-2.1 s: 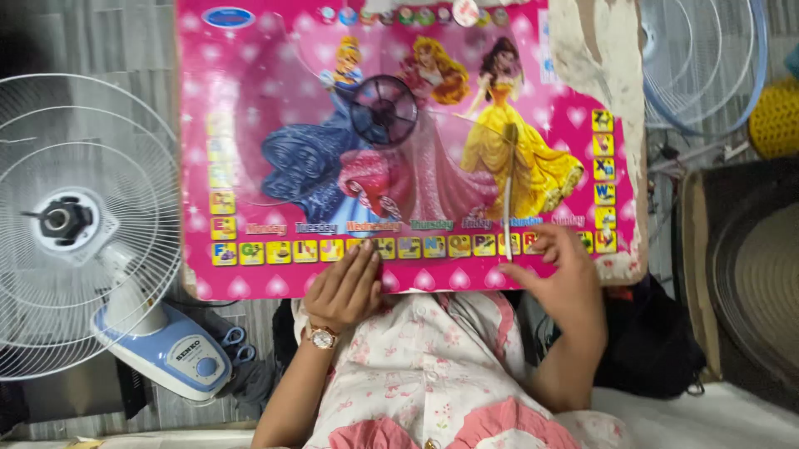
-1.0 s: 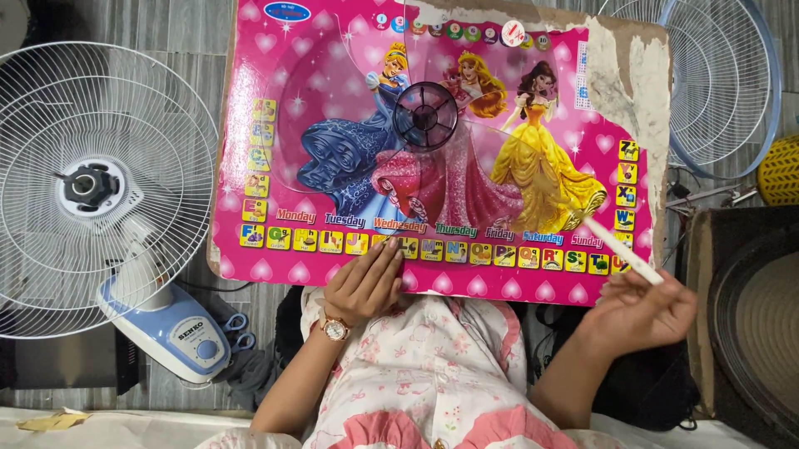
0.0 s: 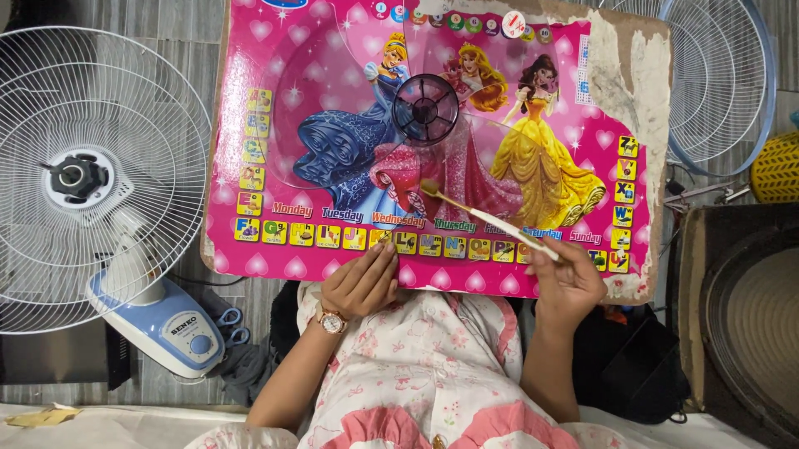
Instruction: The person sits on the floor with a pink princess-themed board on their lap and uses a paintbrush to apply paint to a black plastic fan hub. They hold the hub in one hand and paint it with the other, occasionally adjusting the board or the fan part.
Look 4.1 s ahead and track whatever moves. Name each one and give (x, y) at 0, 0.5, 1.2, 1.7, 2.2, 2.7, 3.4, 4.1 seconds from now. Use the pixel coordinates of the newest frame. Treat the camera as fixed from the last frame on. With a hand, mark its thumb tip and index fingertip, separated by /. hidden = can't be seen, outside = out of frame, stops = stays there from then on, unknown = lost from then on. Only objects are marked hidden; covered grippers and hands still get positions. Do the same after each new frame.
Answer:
white-handled brush with yellow head: (497, 223) (496, 213) (467, 247) (461, 256) (463, 250) (484, 252) (508, 249) (604, 245)
right hand: (536, 249)/(549, 241) (543, 239)/(544, 230) (508, 259)/(514, 249) (502, 262)/(501, 257) (499, 266)/(504, 257) (521, 268)/(524, 258) (541, 270)/(545, 262) (627, 268)/(641, 262)

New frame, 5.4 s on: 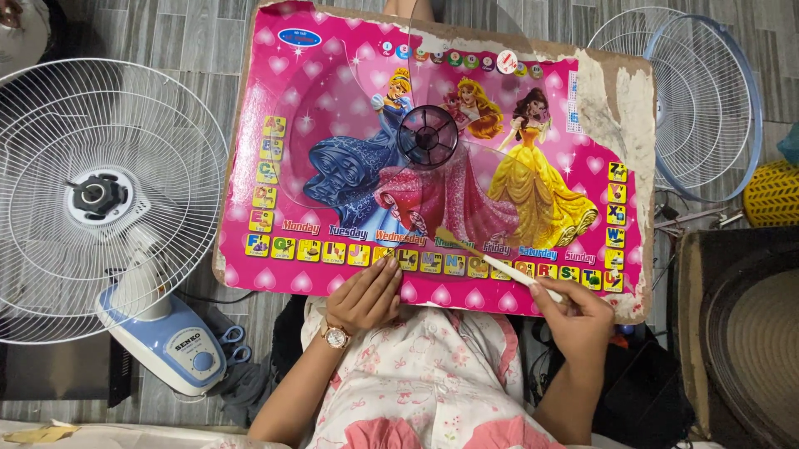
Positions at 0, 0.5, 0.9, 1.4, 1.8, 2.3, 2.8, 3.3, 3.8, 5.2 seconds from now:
white-handled brush with yellow head: (503, 267) (556, 250) (555, 285) (473, 280) (506, 283) (514, 269) (496, 285) (496, 287) (541, 286) (525, 277)
transparent fan blade with black hub: (428, 136) (429, 135) (419, 133) (424, 140) (423, 139) (429, 141) (426, 149) (426, 149) (425, 167) (423, 173)
left hand: (399, 296)/(401, 272) (400, 290)/(399, 265) (417, 294)/(416, 274) (419, 292)/(421, 277) (418, 289)/(420, 273) (422, 293)/(423, 276) (417, 302)/(418, 291) (423, 304)/(423, 292) (425, 314)/(427, 311) (423, 315)/(429, 310)
right hand: (531, 287)/(537, 280) (586, 278)/(599, 272) (632, 277)/(616, 274) (498, 276)/(487, 279) (542, 270)/(530, 277) (552, 263)/(535, 270) (517, 280)/(509, 277) (519, 283)/(514, 282) (569, 290)/(558, 281) (551, 280)/(541, 275)

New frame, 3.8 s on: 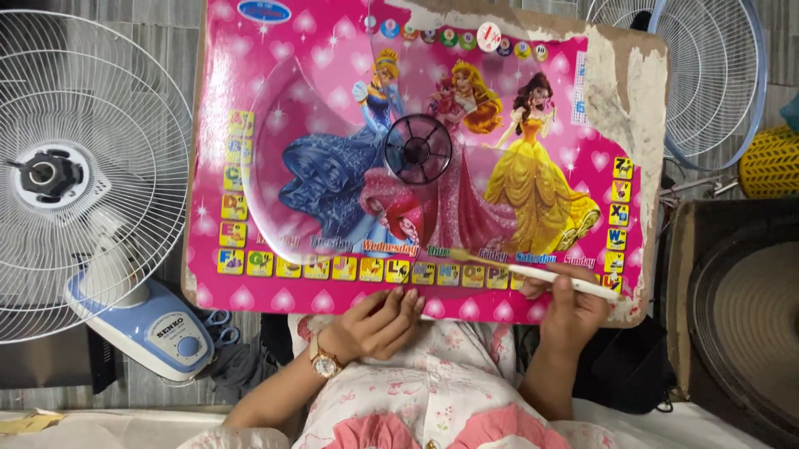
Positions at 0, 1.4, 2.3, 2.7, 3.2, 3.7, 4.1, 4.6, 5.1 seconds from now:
white-handled brush with yellow head: (534, 272) (518, 264) (516, 241) (611, 214) (583, 214) (593, 217) (584, 218) (584, 268) (565, 246)
transparent fan blade with black hub: (417, 148) (415, 153) (416, 148) (426, 139) (423, 140) (437, 125) (431, 124) (432, 125) (431, 132)
left hand: (416, 310)/(418, 304) (413, 308)/(419, 301) (415, 302)/(421, 298) (424, 300)/(429, 247) (426, 239)/(424, 207) (446, 194)/(461, 169) (447, 202)/(459, 168) (451, 211)/(457, 168) (452, 234)/(455, 171)
right hand: (562, 278)/(551, 266) (546, 270)/(535, 261) (543, 252)/(533, 241) (623, 242)/(625, 214) (554, 243)/(579, 223) (559, 248)/(589, 229) (555, 249)/(576, 231) (623, 277)/(610, 264) (598, 255)/(590, 255)

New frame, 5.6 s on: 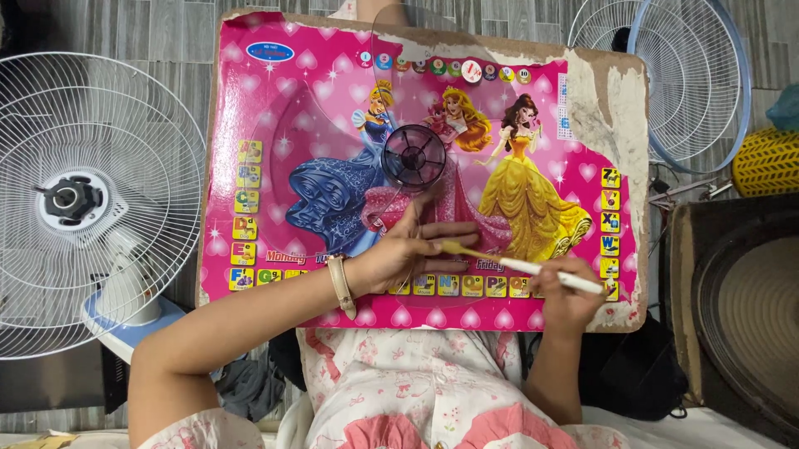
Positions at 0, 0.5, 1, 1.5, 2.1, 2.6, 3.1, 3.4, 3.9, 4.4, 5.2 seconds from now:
white-handled brush with yellow head: (522, 266) (509, 278) (489, 295) (483, 315) (499, 303) (522, 296) (573, 272) (598, 283) (542, 262) (528, 278) (604, 176)
left hand: (440, 250)/(438, 189) (435, 245)/(453, 209) (440, 231)/(465, 215) (450, 266)/(462, 228) (450, 247)/(460, 234) (450, 256)/(458, 237) (449, 251)/(461, 237) (444, 249)/(461, 242) (445, 248)/(458, 235) (444, 249)/(457, 237) (445, 248)/(462, 241)
right hand: (546, 268)/(545, 269) (521, 284)/(523, 278) (503, 298)/(504, 292) (496, 315)/(501, 316) (518, 296)/(522, 311) (547, 293)/(548, 308) (600, 278)/(593, 285) (625, 290)/(619, 291) (564, 272)/(554, 276) (555, 283)/(545, 285) (621, 170)/(618, 164)

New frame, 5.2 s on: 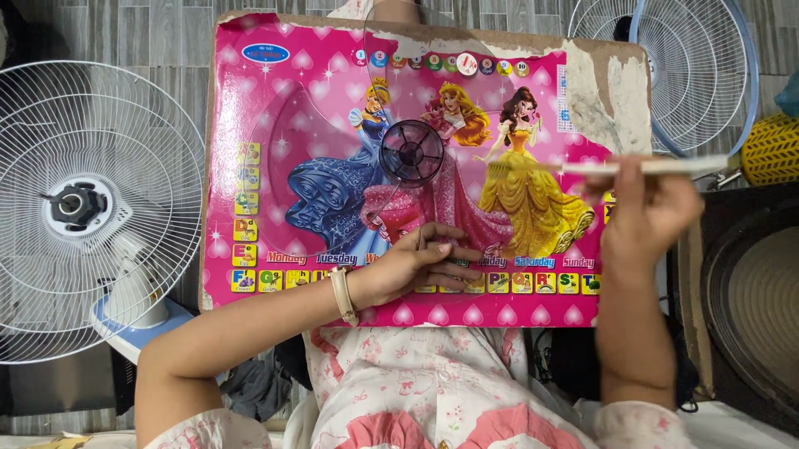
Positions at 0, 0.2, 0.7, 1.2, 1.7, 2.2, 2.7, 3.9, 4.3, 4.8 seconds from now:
white-handled brush with yellow head: (605, 167) (580, 109) (530, 128) (525, 129) (567, 124) (607, 123) (644, 133) (600, 144) (561, 160) (619, 167)
transparent fan blade with black hub: (412, 151) (413, 151) (412, 150) (412, 150) (412, 149) (412, 151) (413, 149) (413, 150) (414, 149) (457, 221)
left hand: (445, 245)/(463, 237) (447, 246)/(464, 239) (448, 246)/(462, 232) (447, 245)/(462, 231) (447, 247)/(462, 231) (446, 245)/(465, 237) (447, 245)/(464, 236) (450, 246)/(467, 237) (450, 247)/(467, 229) (417, 208)/(472, 228)
right hand: (623, 161)/(620, 155) (604, 92)/(589, 101) (565, 115)/(543, 122) (560, 120)/(538, 125) (608, 109)/(580, 116) (649, 98)/(623, 112) (683, 103)/(669, 120) (575, 128)/(561, 160) (548, 178)/(524, 167) (614, 184)/(583, 182)

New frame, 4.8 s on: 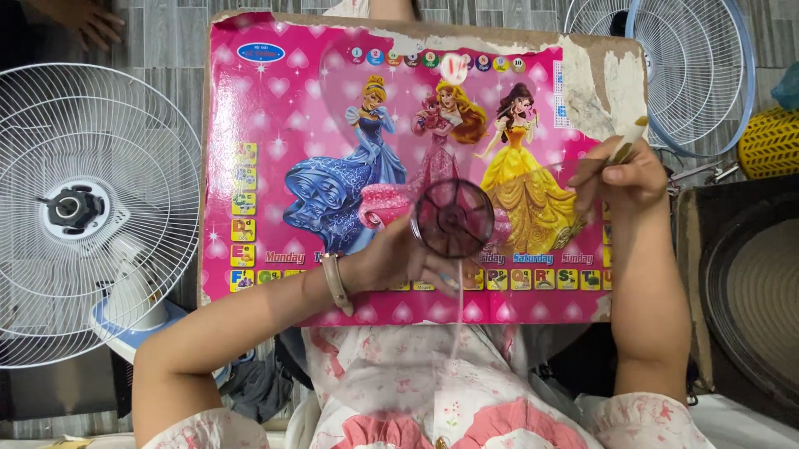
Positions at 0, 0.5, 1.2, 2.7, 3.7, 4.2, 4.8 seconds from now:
white-handled brush with yellow head: (615, 162) (621, 154) (716, 218) (475, 260) (495, 234) (480, 261) (468, 272)
transparent fan blade with black hub: (453, 218) (461, 252) (399, 176) stops
left hand: (414, 206)/(469, 225) (417, 294)/(468, 297) (405, 199)/(443, 186) (417, 191)/(435, 177) (423, 196)/(435, 178) (422, 178)/(430, 171) (422, 188)/(433, 170)
right hand: (611, 179)/(580, 177) (630, 154)/(592, 153) outside/(759, 188) (491, 277)/(499, 269) (537, 250)/(523, 235) (522, 268)/(516, 257) (508, 283)/(495, 272)

